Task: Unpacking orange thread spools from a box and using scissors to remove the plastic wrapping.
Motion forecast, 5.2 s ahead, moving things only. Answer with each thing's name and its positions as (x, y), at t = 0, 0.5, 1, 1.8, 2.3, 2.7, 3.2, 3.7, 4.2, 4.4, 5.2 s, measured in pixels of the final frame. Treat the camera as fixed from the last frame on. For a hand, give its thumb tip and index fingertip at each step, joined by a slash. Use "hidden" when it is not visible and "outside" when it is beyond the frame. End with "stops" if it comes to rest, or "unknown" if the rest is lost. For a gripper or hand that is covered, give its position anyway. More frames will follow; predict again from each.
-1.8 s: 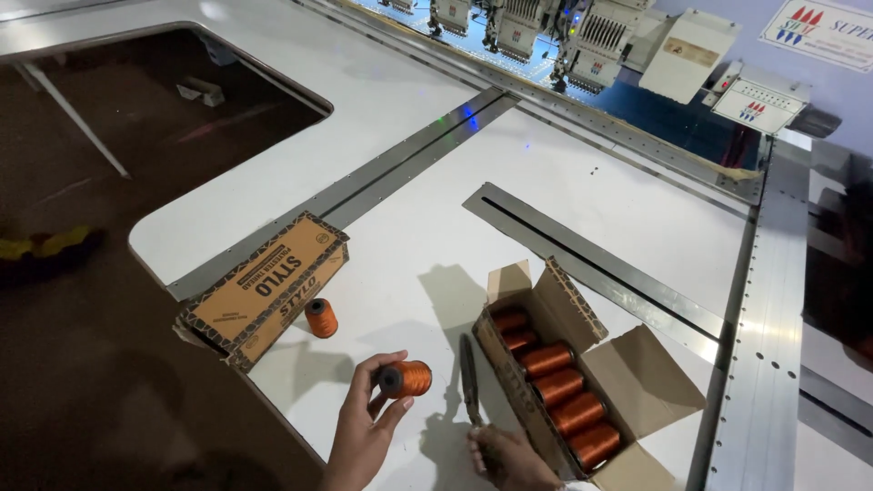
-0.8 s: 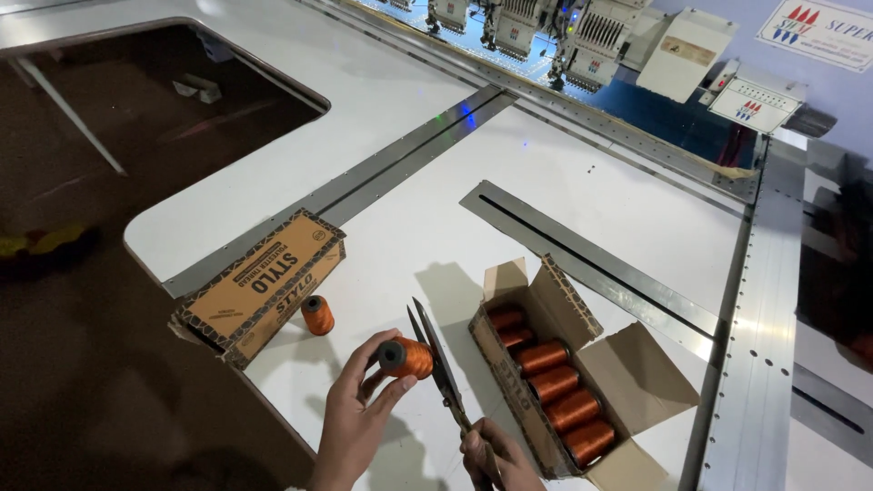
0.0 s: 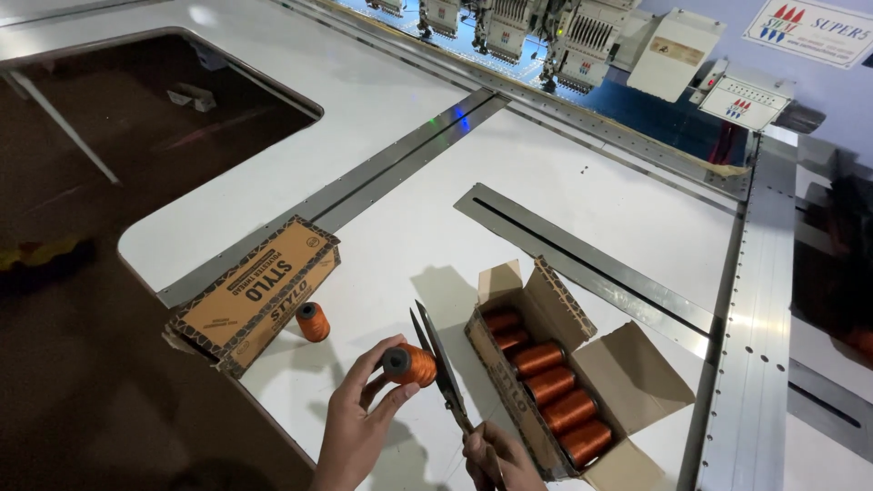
orange thread spool: (409, 366) (406, 365) (405, 365) (425, 373) (433, 379) (427, 376) (436, 378) (436, 373) (433, 377) (434, 380) (433, 390)
left hand: (414, 382)/(404, 341) (404, 374)/(399, 343) (403, 384)/(392, 344) (427, 391)/(406, 361) (436, 398)/(414, 367) (428, 391)/(406, 362) (439, 403)/(413, 365) (434, 395)/(410, 360) (432, 395)/(421, 361) (435, 402)/(422, 364) (454, 411)/(429, 369)
right hand: (461, 425)/(470, 453) (460, 427)/(484, 456) (475, 452)/(481, 436) (467, 391)/(466, 376) (462, 399)/(473, 388) (479, 394)/(480, 388) (478, 382)/(478, 389) (481, 396)/(488, 401) (479, 390)/(470, 378) (482, 388)/(471, 381) (480, 394)/(468, 386)

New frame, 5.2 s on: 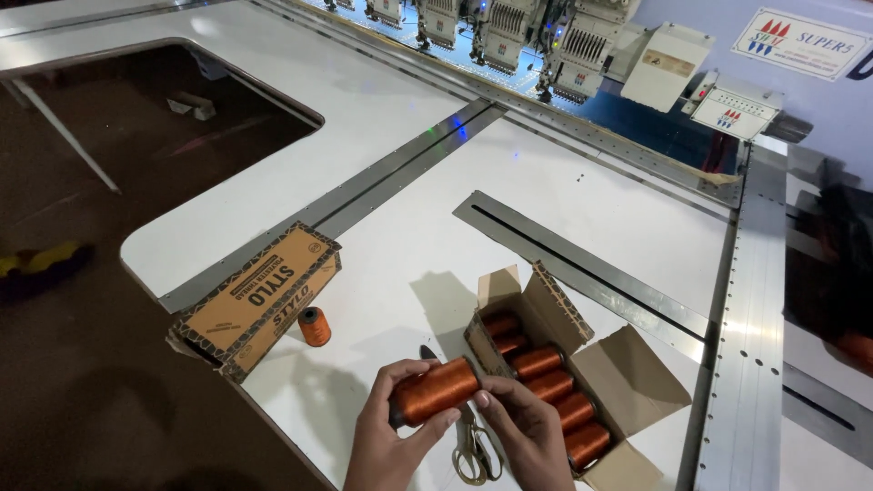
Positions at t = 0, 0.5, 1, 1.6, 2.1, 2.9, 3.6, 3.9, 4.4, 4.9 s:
orange thread spool: (435, 391) (436, 390) (437, 392) (447, 399) (425, 382) (482, 382) (501, 352) (509, 340) (519, 342) (519, 342)
orange thread spool: (314, 327) (314, 327) (314, 327) (314, 327) (314, 327) (314, 327) (318, 319) (325, 321) (423, 327) (449, 378)
left hand: (456, 411)/(432, 370) (451, 411)/(429, 373) (447, 418)/(438, 375) (450, 427)/(454, 394) (438, 414)/(421, 367) (438, 405)/(432, 383) (329, 338)/(307, 304) (327, 333)/(327, 310) (409, 336)/(400, 323) (452, 390)/(436, 357)
right hand: (481, 395)/(469, 388) (498, 385)/(491, 388) (478, 393)/(480, 401) (482, 391)/(486, 385) (486, 403)/(483, 411) (509, 382)/(506, 390) (527, 355)/(499, 322) (523, 340)/(505, 328) (469, 374)/(465, 360) (493, 388)/(478, 396)

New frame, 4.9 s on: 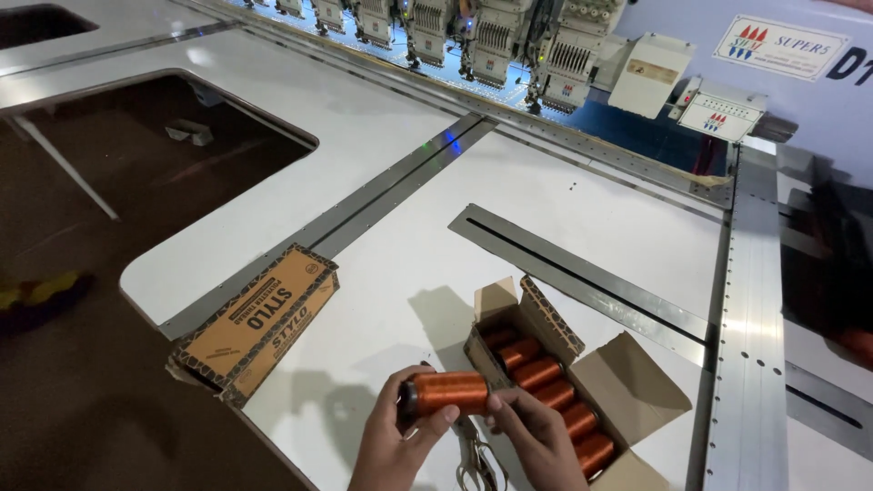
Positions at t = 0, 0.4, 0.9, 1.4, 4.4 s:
orange thread spool: (445, 394) (394, 416) (375, 432) (356, 397) (382, 387)
large metal scissors: (468, 436) (471, 430) (459, 433) (439, 427) hidden
left hand: (449, 406)/(433, 373) (405, 410)/(385, 402) (378, 408)/(369, 409) (356, 390)/(348, 379) (393, 389)/(378, 366)
right hand: (491, 402)/(478, 410) (478, 459)/(484, 463) (462, 454)/(457, 465) (447, 430)/(457, 475) unknown

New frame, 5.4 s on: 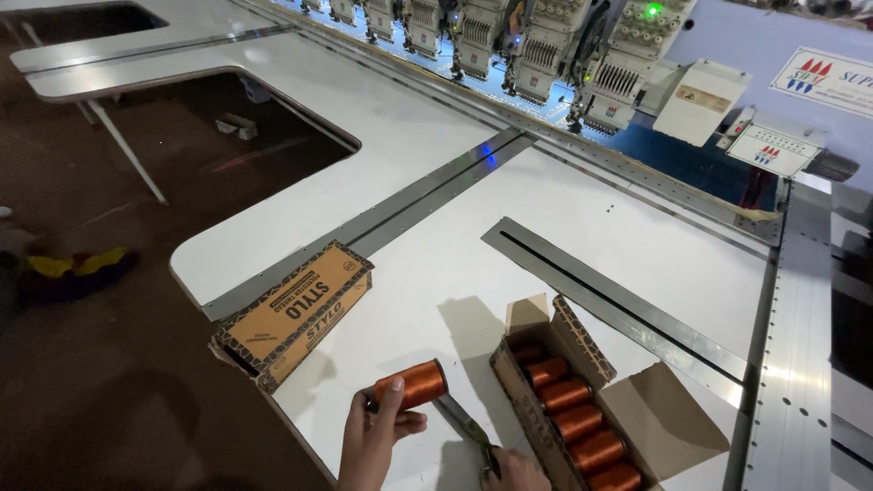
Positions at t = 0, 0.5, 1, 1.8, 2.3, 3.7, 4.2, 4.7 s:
orange thread spool: (409, 386) (428, 389) (447, 398) (435, 397) (444, 390) (467, 396) (474, 404) (469, 396)
left hand: (396, 375)/(398, 389) (402, 368)/(418, 388) (417, 373)/(433, 397) (402, 380)/(432, 422) (414, 374)/(427, 384) (469, 413)/(453, 379) (487, 430)/(470, 386) (475, 414)/(458, 381)
right hand: (492, 475)/(494, 467) (481, 425)/(485, 391) (506, 404)/(499, 405) (490, 394)/(487, 410) (475, 406)/(474, 422) (509, 402)/(501, 400) (508, 382)/(523, 415) (545, 371)/(496, 393)

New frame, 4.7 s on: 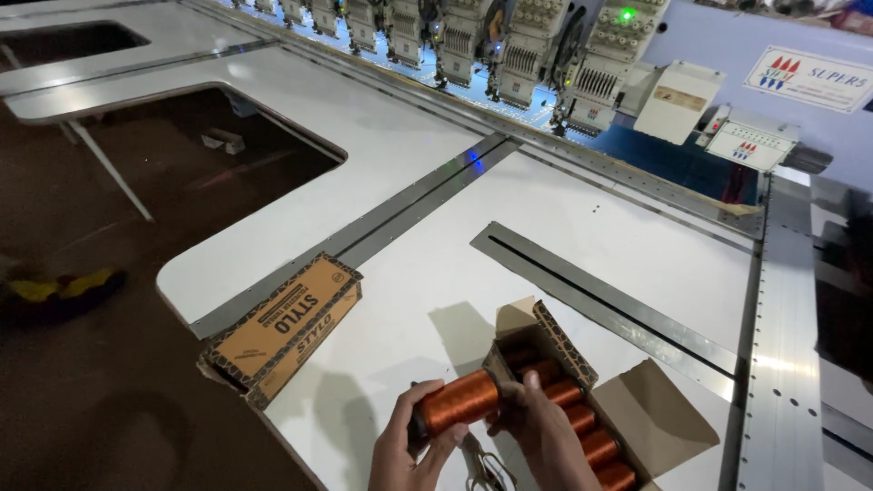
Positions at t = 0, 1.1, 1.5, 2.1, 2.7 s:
orange thread spool: (458, 404) (444, 393) (463, 402) (534, 426) (605, 424)
left hand: (464, 422)/(447, 389) (456, 419)/(431, 387) (480, 435)/(454, 396) (530, 433)/(515, 420) (551, 355)/(557, 333)
right hand: (532, 375)/(486, 399) (494, 397)/(490, 390) (493, 399)/(508, 398) (549, 412)/(555, 396) (602, 417)/(615, 398)

